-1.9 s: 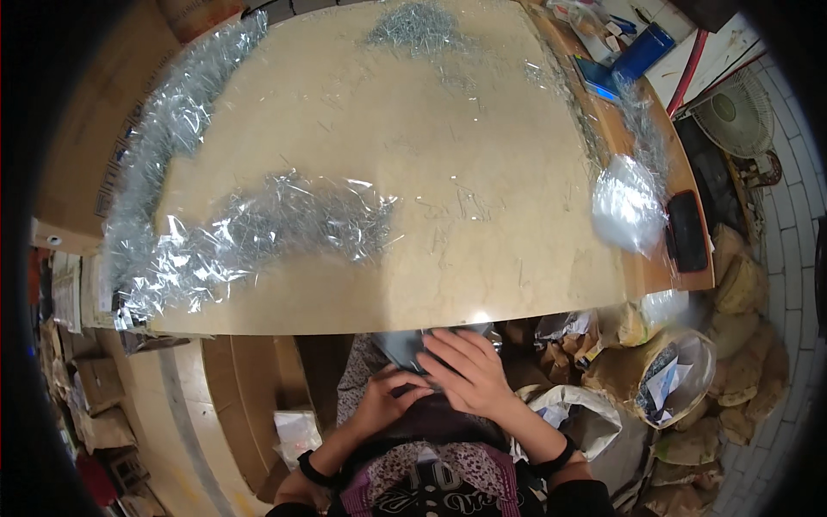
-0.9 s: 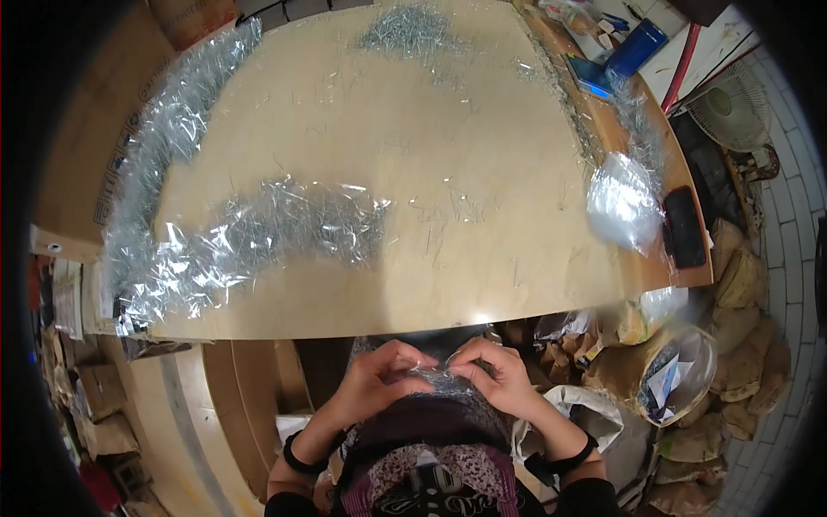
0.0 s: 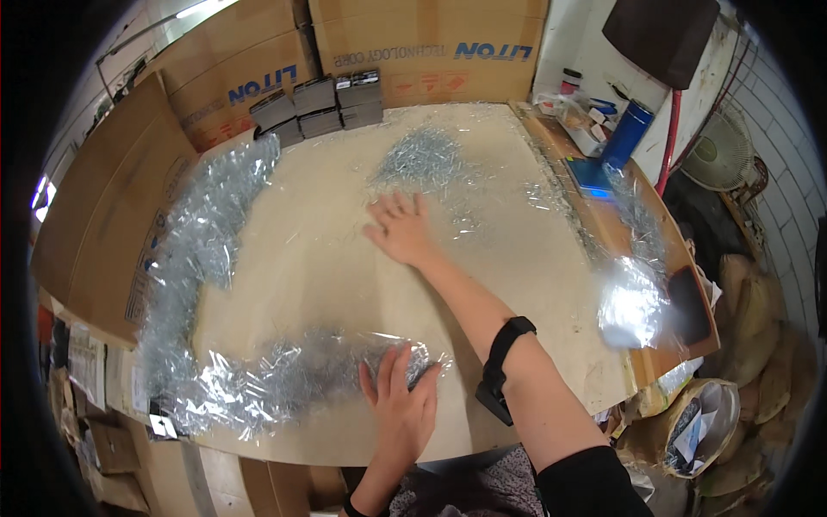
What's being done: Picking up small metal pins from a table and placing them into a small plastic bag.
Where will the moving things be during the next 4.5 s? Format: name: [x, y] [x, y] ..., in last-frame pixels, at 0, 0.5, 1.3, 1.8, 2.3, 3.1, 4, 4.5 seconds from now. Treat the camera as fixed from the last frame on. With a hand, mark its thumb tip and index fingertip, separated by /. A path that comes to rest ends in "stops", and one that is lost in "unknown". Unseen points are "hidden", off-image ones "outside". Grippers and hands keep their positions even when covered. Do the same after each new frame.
small clear plastic bag: hidden hidden hidden [481, 472] [482, 493] [467, 495] [469, 478] [468, 480]
left hand: [431, 388]/[435, 369] [421, 382]/[423, 365] [411, 388]/[411, 369] [471, 475]/[466, 460] [468, 486]/[468, 485] [454, 495]/[443, 495] [461, 487]/[459, 475] [461, 487]/[458, 479]
right hand: [366, 232]/[372, 204] [511, 224]/[524, 198] [618, 350]/[616, 343] [504, 461]/[503, 456] [492, 479]/[495, 475] [483, 494]/[485, 486] [478, 331]/[474, 302] [467, 352]/[455, 326]

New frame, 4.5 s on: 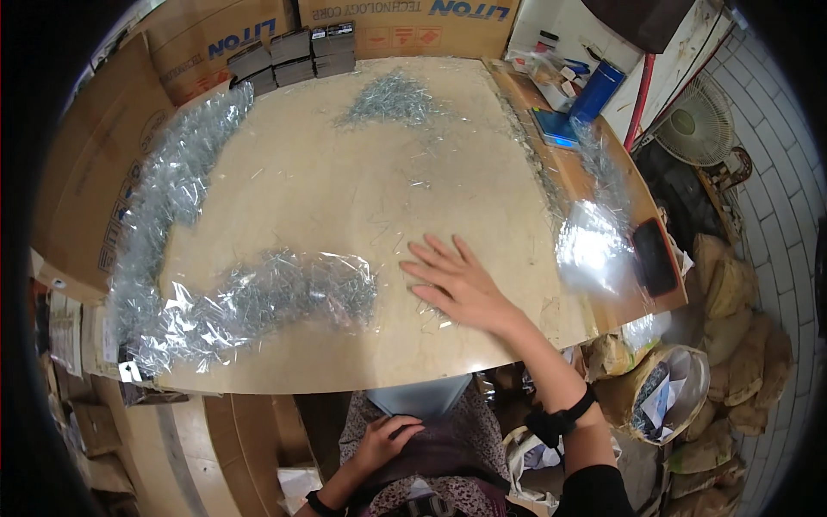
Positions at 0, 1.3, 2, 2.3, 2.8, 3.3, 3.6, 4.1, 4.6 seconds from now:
small clear plastic bag: [428, 424] [439, 436] [434, 432] [436, 434] [434, 431] [432, 435] [433, 436] [428, 440] [391, 317]
left hand: [420, 431]/[417, 422] [424, 445]/[424, 440] [423, 438]/[422, 433] [422, 440]/[422, 434] [420, 439]/[420, 433] [425, 437]/[425, 433] [426, 438]/[427, 434] [416, 422]/[421, 395] [386, 316]/[371, 288]
right hand: [424, 279]/[413, 253] [453, 325]/[435, 298] [456, 366]/[426, 344] [469, 420]/[460, 403] [454, 428]/[448, 418] [439, 444]/[436, 426] [440, 440]/[435, 428] [446, 429]/[444, 426] [460, 246]/[466, 204]

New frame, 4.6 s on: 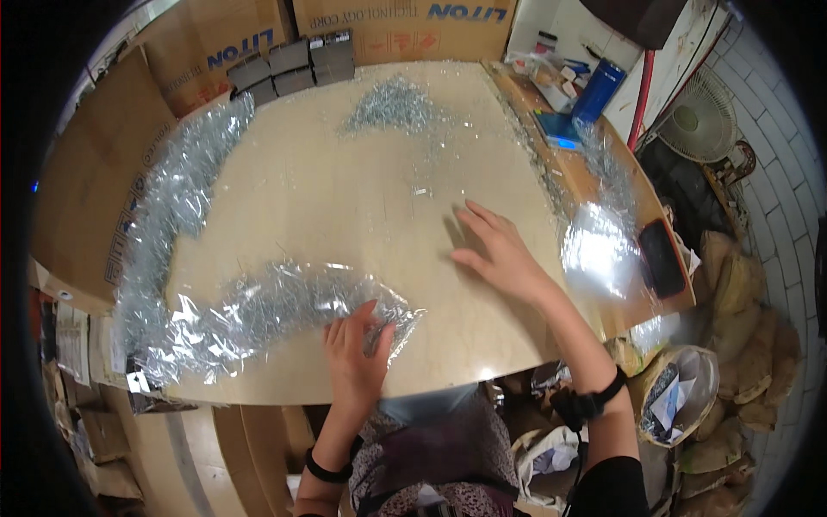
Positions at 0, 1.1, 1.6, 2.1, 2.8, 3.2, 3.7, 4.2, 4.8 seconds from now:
small clear plastic bag: [390, 330] [350, 303] [350, 303] hidden hidden hidden hidden hidden hidden
small clear plastic bag: hidden hidden hidden hidden hidden hidden hidden [453, 406] [427, 440]
tangled clump of metal pins: hidden [448, 77] [469, 138] [494, 99] [470, 115] stops
left hand: [386, 328]/[370, 301] [361, 329]/[350, 306] [368, 328]/[355, 303] [365, 328]/[350, 305] [367, 325]/[351, 302] [361, 321]/[344, 300] [353, 317]/[336, 293] [443, 412]/[434, 378] [431, 436]/[417, 408]
right hand: [457, 255]/[462, 212] [460, 100]/[474, 91] [487, 125]/[495, 132] [517, 91]/[506, 93] [465, 115]/[489, 91] [437, 258]/[427, 226] [556, 280]/[564, 253] [480, 392]/[481, 391] [439, 430]/[440, 426]

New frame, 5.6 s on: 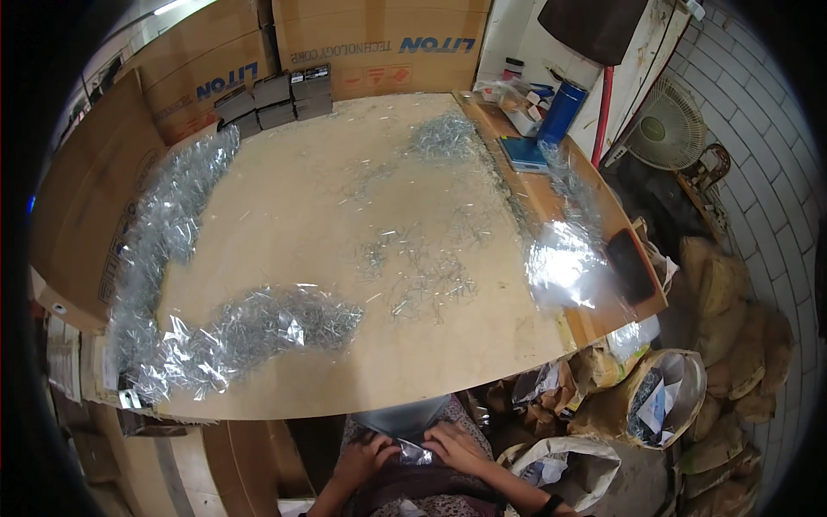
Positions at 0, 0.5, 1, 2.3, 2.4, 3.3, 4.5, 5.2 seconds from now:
small clear plastic bag: [412, 454] [413, 456] [418, 453] [425, 454] [426, 454] [424, 462] [348, 317] [330, 314]
left hand: [399, 450]/[389, 445] [405, 457]/[404, 452] [409, 455]/[405, 450] [415, 462]/[412, 456] [416, 461]/[413, 456] [417, 468]/[414, 460] [339, 328]/[331, 314] [348, 337]/[347, 319]
right hand: [426, 445]/[430, 438] [409, 340]/[425, 297] [423, 357]/[417, 322] [390, 317]/[384, 286] [403, 290]/[405, 261] [435, 468]/[430, 449] [400, 249]/[398, 228] [553, 300]/[552, 291]

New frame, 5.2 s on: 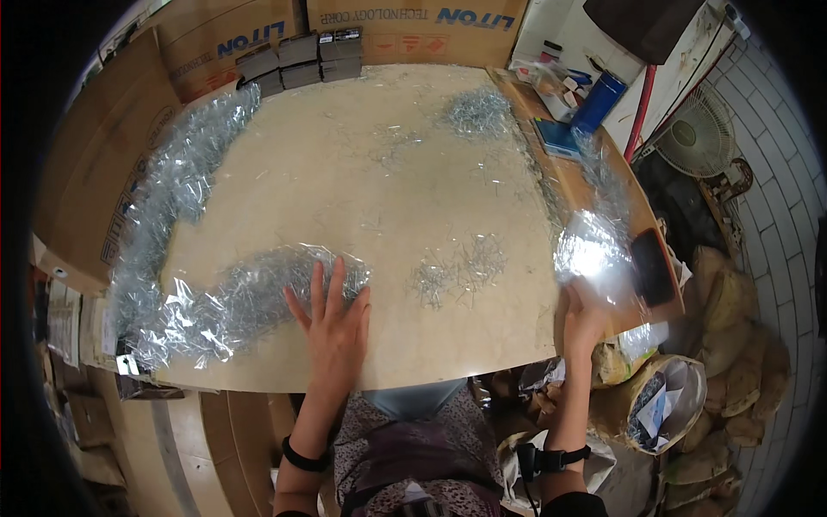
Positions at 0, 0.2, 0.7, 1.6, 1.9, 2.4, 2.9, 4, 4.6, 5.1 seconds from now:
small clear plastic bag: [588, 282] [578, 305] [435, 412] [419, 436] [415, 434] [422, 433] [424, 434] [430, 439] [426, 433] [429, 429]
left hand: [363, 310]/[364, 291] [381, 329]/[377, 303] [420, 402]/[411, 382] [402, 431]/[391, 425] [406, 436]/[404, 431] [414, 438]/[411, 432] [415, 440]/[412, 434] [419, 453]/[417, 446] [411, 439]/[413, 434] [415, 439]/[414, 434]
right hand: [575, 291]/[574, 282] [564, 315]/[563, 305] [453, 400]/[453, 400] [436, 429]/[438, 422] [461, 381]/[467, 374] [471, 316]/[450, 287] [410, 380]/[418, 328] [457, 428]/[452, 412] [445, 436]/[442, 420] [422, 321]/[415, 298]

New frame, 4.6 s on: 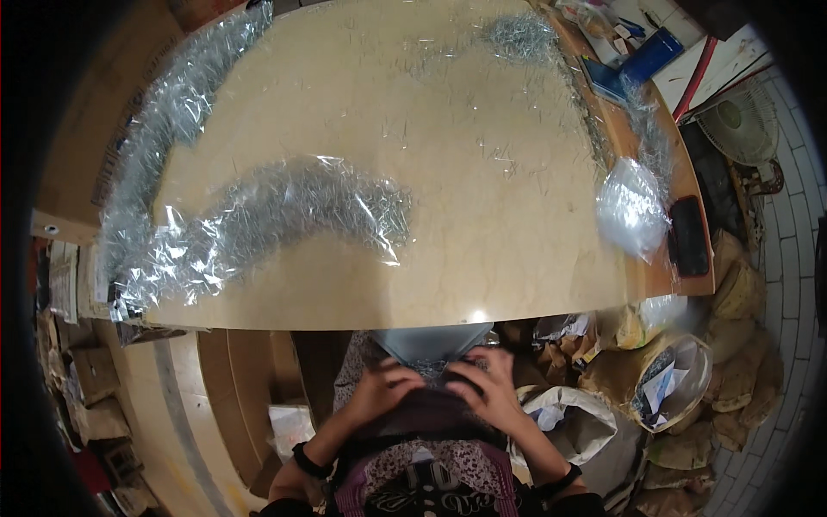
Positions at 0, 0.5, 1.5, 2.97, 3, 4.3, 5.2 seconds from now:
bunch of pin-filled plastic bags: hidden hidden hidden [361, 209] [359, 208] [385, 203] [192, 154]
left hand: [418, 385]/[420, 379] [423, 385]/[422, 379] [405, 376]/[417, 339] [299, 206]/[266, 190] [297, 200]/[265, 187] [374, 249]/[355, 181] [190, 198]/[170, 129]
right hand: [455, 385]/[455, 367] [446, 253]/[441, 224] [454, 379]/[448, 369] [408, 239]/[383, 162] [407, 238]/[381, 160] [385, 245]/[366, 174] [198, 186]/[217, 122]

